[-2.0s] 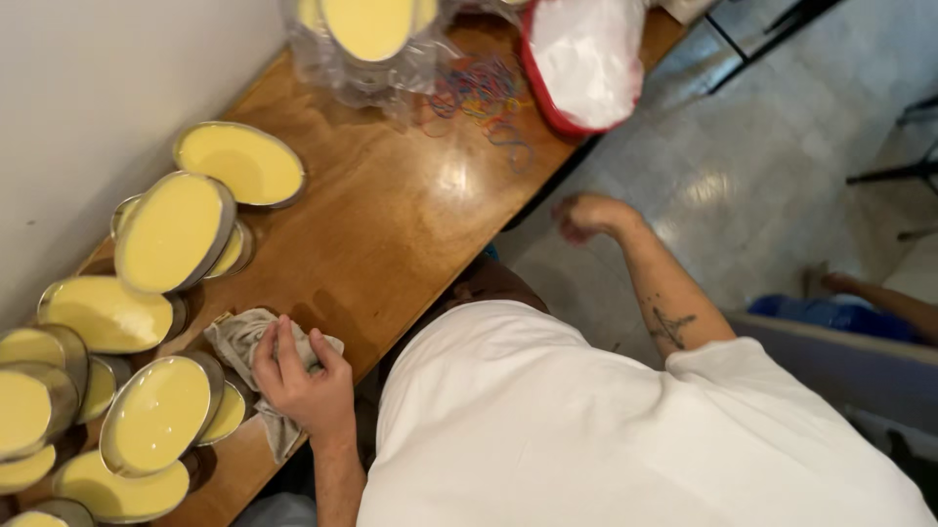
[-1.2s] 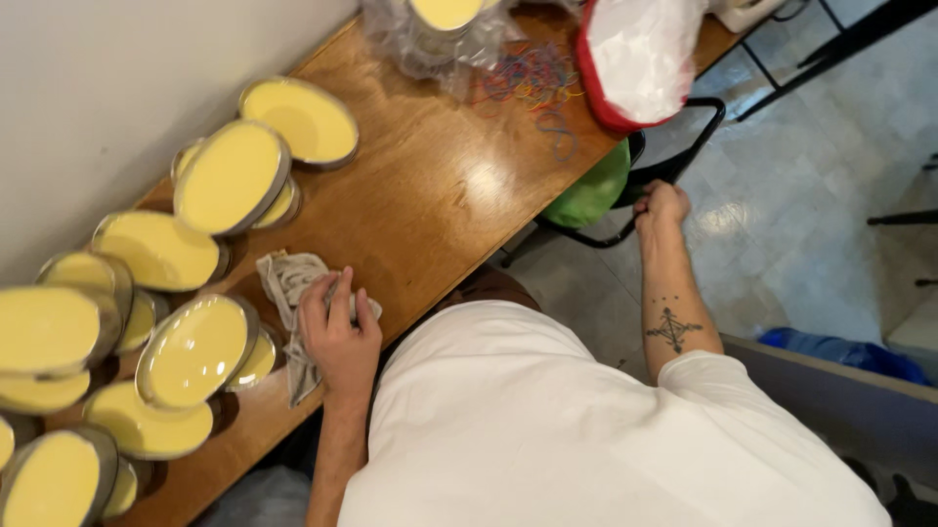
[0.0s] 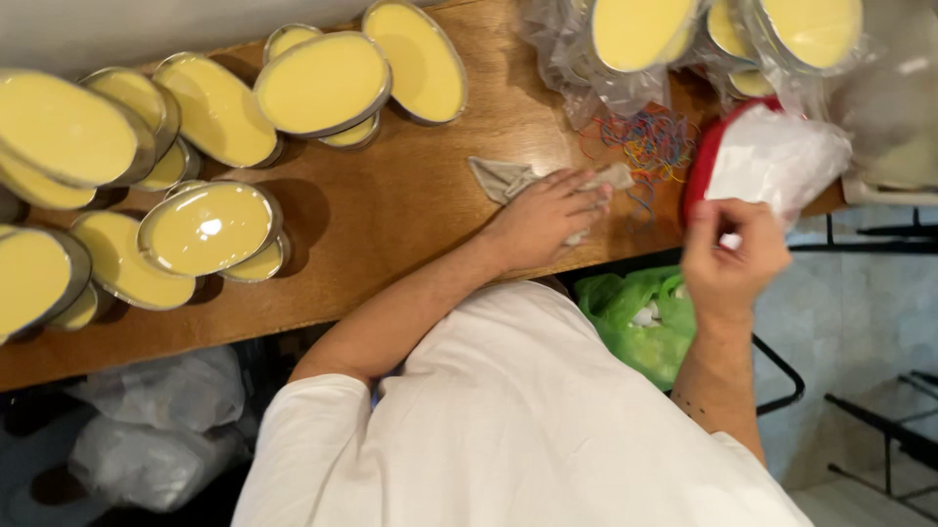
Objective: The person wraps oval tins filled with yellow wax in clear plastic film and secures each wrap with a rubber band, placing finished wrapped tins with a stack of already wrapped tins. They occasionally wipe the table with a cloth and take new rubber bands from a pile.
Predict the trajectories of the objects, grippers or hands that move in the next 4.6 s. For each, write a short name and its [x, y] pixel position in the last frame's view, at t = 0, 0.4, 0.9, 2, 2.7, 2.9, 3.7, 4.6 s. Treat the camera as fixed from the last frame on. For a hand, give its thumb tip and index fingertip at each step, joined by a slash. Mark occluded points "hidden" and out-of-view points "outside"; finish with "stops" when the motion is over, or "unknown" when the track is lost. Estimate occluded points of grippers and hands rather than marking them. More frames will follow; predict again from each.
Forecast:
grey cloth: [535, 184] [383, 228] [329, 234] [334, 230] [341, 241] [345, 258] stops
oval tin of yellow wax: [322, 83] [322, 83] [333, 89] [492, 193] [510, 195] stops
clear plastic film: hidden hidden hidden hidden hidden hidden [808, 166] [788, 176]
left hand: [582, 242]/[600, 208] [431, 244]/[434, 224] [369, 244]/[358, 229] [381, 246]/[363, 229] [395, 252]/[361, 243] [438, 276]/[401, 261] [783, 242]/[808, 158] [776, 177]/[763, 151]
right hand: [712, 210]/[717, 221] [512, 177]/[514, 130] [369, 151]/[289, 46] [516, 227]/[482, 160] [634, 185]/[654, 149] [737, 179]/[783, 156] [822, 174]/[833, 156] [775, 180]/[804, 167]

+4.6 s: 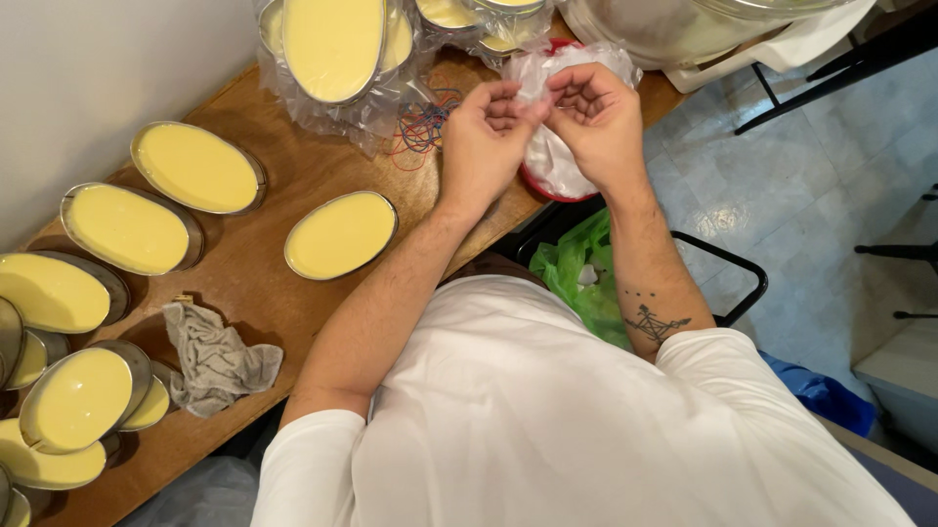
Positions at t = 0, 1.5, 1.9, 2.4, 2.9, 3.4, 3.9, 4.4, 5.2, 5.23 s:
clear plastic film: [550, 102] [215, 437] [282, 464] [290, 449] [400, 330] [417, 324] [398, 330] [403, 322] [359, 345] [357, 347]
red rubber band: hidden hidden hidden [437, 91] [414, 292] [493, 271] [453, 183] hidden hidden hidden
blue rubber band: hidden [479, 201] [479, 201] [479, 201] [479, 201] [479, 201] [475, 198] [440, 293] [452, 214] [449, 211]
left hand: [535, 109]/[516, 91] [113, 425]/[133, 423] [260, 466]/[270, 454] [302, 441]/[328, 405] [421, 304]/[396, 248] [443, 313]/[442, 275] [435, 334]/[428, 291] [437, 320]/[412, 264] [391, 354]/[386, 281] [391, 359]/[388, 288]
right hand: [543, 111]/[557, 88] [525, 100]/[521, 80] [443, 96]/[425, 77] [455, 55]/[457, 53] [432, 271]/[412, 254] [493, 233]/[475, 226] [475, 205]/[462, 173] [450, 302]/[414, 271] [497, 248]/[434, 187] [489, 271]/[425, 190]

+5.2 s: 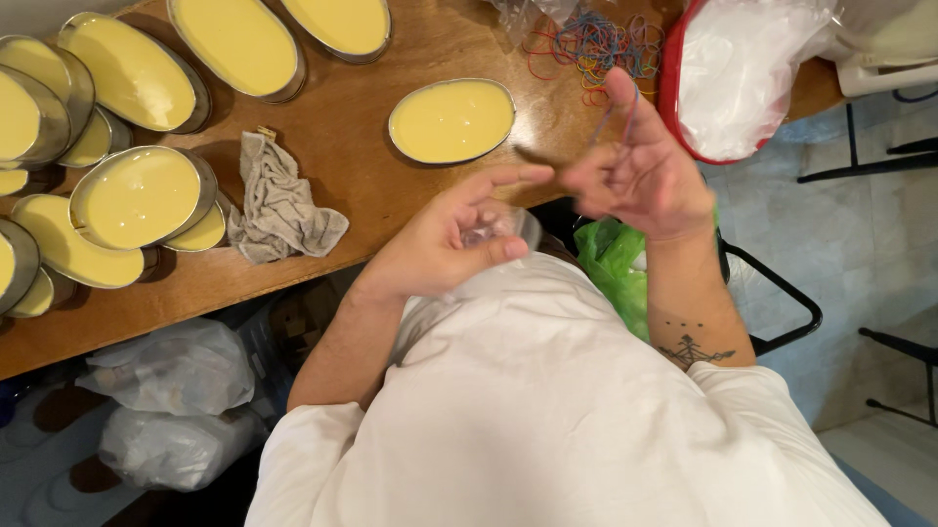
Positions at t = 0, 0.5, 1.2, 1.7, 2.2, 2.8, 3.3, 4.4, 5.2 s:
clear plastic film: [498, 227] [473, 205] [467, 106] [482, 102] [464, 124] [458, 118] [458, 118] [460, 123] [455, 128]
blue rubber band: [608, 127] [549, 153] [656, 46] [604, 58] [556, 83] [499, 159] [465, 127] [473, 161] hidden
left hand: [525, 251]/[544, 178] [452, 199]/[472, 183] [413, 166]/[354, 53] [401, 180]/[365, 52] [398, 179]/[372, 71] [498, 205]/[481, 116] [383, 167]/[389, 110] [413, 163]/[408, 109] [349, 202]/[311, 148]
right hand: [660, 194]/[610, 90] [545, 232]/[521, 103] [615, 112]/outside [568, 129]/[566, 38] [541, 155]/[536, 72] [521, 192]/[470, 171] [557, 111]/[531, 81] [531, 124]/[508, 83] [467, 176]/[422, 83]

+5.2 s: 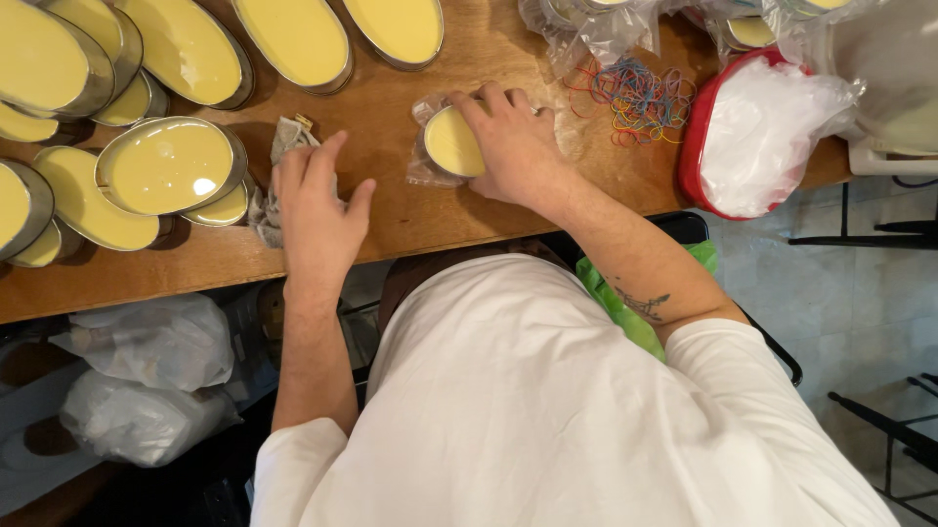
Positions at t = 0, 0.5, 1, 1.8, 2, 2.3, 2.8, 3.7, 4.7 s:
grey cloth: [283, 176] [283, 176] [283, 176] [283, 176] [283, 176] [283, 176] [283, 176] [283, 176] [369, 53]
oval tin of yellow wax: [484, 141] [499, 119] [522, 122] [545, 105] [525, 99] [480, 71] [454, 11] [523, 76] [557, 97]
oval tin of yellow wax: [394, 19] [394, 19] [398, 13] [411, 80] [406, 127] [403, 159] [414, 172] [459, 172] [453, 172]
clear plastic film: [481, 139] [494, 118] [516, 121] [540, 103] [522, 97] [476, 70] [449, 15] [518, 74] [552, 95]
left hand: [370, 192]/[344, 137] [374, 177]/[362, 119] [371, 59]/outside [389, 129]/[435, 48] [392, 165]/[431, 85] [390, 199]/[423, 121] [411, 208]/[429, 135] [477, 216]/[451, 122] [440, 13]/[436, 1]
right hand: [482, 185]/[454, 94] [492, 168]/[477, 82] [507, 173]/[506, 79] [526, 159]/[537, 63] [508, 151]/[516, 56] [470, 123]/[468, 24] [445, 69]/outside [507, 133]/[511, 36] [533, 155]/[550, 52]

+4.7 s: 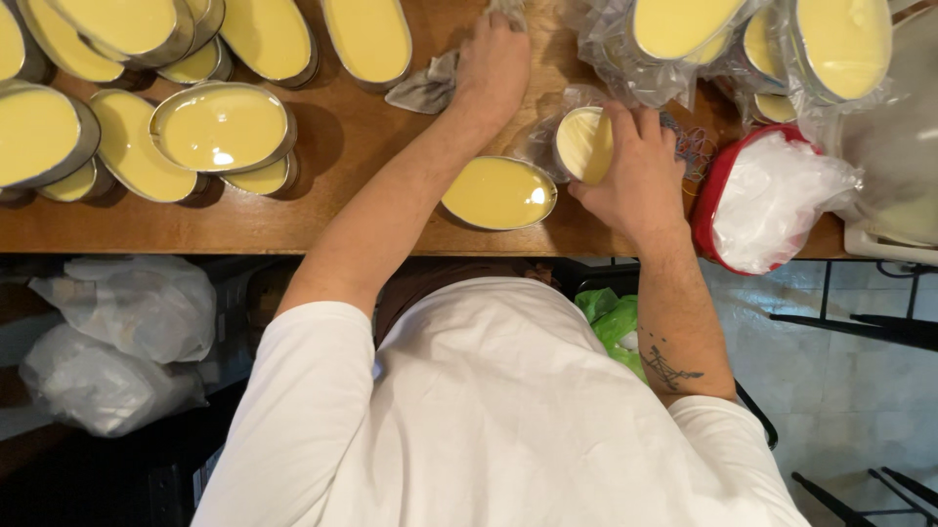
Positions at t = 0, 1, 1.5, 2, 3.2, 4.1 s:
grey cloth: [447, 73] [377, 129] [342, 192] [360, 205] stops
oval tin of yellow wax: [613, 145] [532, 93] [513, 45] [510, 62] stops
clear plastic film: [607, 142] [527, 94] [508, 48] [507, 68] stops
clear plastic film: hidden hidden hidden hidden [816, 197] [525, 204]
left hand: [509, 51]/[507, 39] [420, 140]/[423, 107] [357, 220]/[361, 181] [472, 230]/[457, 168] [590, 281]/[603, 187] [444, 174]/[426, 154]
right hand: [576, 192]/[610, 105] [512, 150]/[517, 51] [493, 95]/[515, 27] [502, 126]/[513, 57] [832, 195]/[831, 196] [629, 194]/[649, 174]

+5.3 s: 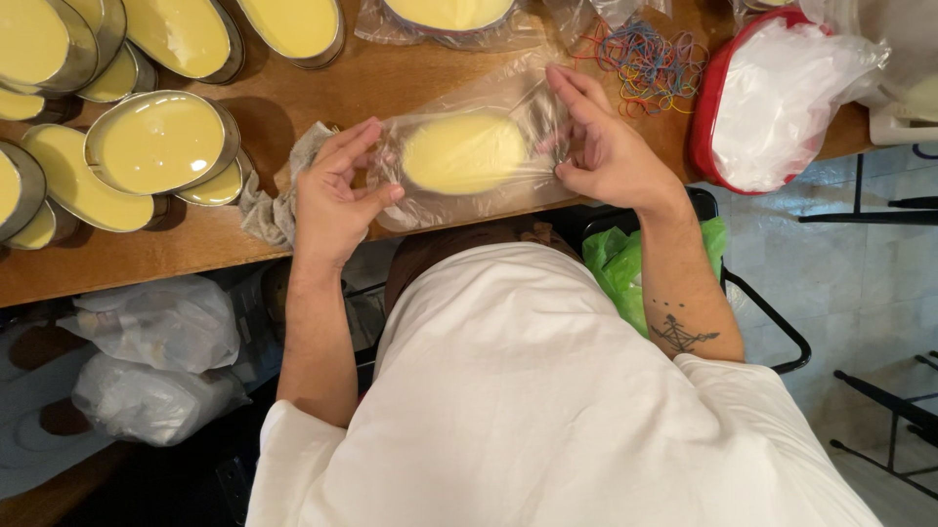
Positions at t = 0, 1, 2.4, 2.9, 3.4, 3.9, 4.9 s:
purple rubber band: hidden hidden [678, 61] [682, 59] [604, 119] [585, 65] [568, 46]
left hand: [401, 194]/[380, 124] [412, 203]/[359, 104] outside/[667, 22] [668, 14]/[661, 42] outside/[611, 20] [587, 1]/[590, 30] [567, 96]/[570, 10]
right hand: [562, 174]/[547, 69] [705, 44]/[689, 27] [766, 19]/[764, 18] [692, 65]/[693, 37] [627, 116]/[606, 94] [580, 119]/[587, 70] [579, 63]/[565, 52]

